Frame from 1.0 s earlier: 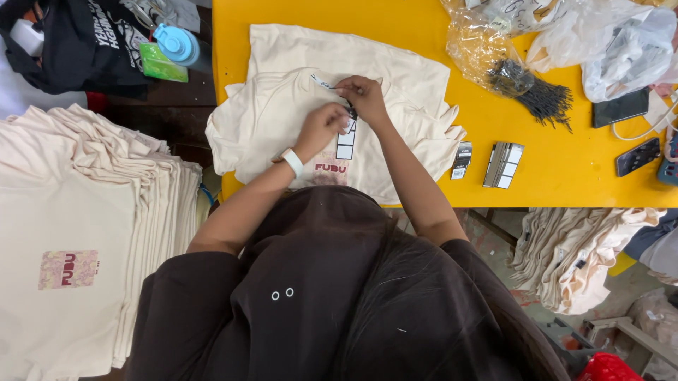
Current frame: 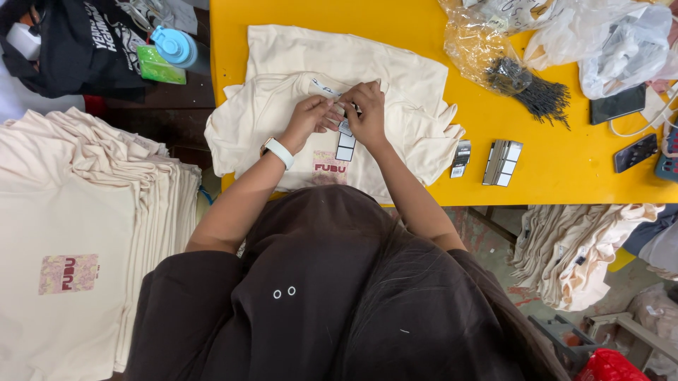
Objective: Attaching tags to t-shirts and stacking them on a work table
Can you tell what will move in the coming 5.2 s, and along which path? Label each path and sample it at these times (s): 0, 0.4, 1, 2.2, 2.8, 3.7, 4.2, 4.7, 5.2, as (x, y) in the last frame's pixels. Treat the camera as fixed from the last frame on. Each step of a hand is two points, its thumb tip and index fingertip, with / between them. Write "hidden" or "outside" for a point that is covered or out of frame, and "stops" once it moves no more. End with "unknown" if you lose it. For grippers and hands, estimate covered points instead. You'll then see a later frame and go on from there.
cream FUBU t-shirt: (329, 143) (329, 143) (329, 141) (328, 230) (254, 246) (90, 317) outside (71, 249) (43, 251)
long white hang tag with string: (345, 139) (345, 140) outside stops
left hand: (333, 100)/(336, 107) (330, 110)/(333, 113) (233, 177)/(231, 173) unknown
right hand: (338, 100)/(340, 103) (334, 108)/(335, 109) (439, 182)/(439, 185) (538, 209)/(559, 187) (399, 237)/(401, 232) (75, 207)/(59, 212) (87, 204)/(66, 216) (228, 197)/(229, 197) (285, 189)/(293, 198)

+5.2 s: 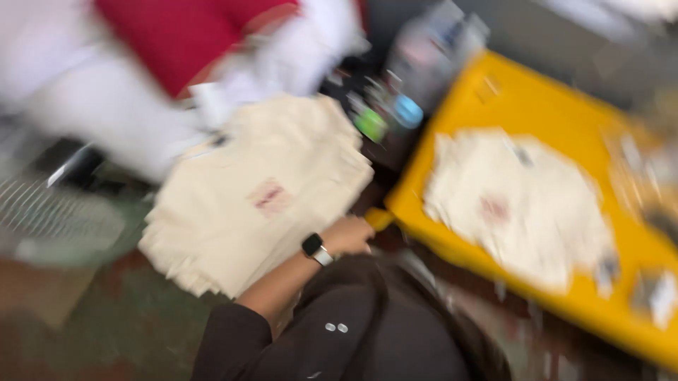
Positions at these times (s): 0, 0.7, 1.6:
small black-and-white tag: (606, 275) (590, 288) (535, 278)
left hand: (370, 254)/(368, 240) (497, 286)/(495, 279) (563, 277)/(557, 272)
right hand: (439, 237)/(440, 249) (591, 301)/(615, 308) (667, 304)/outside

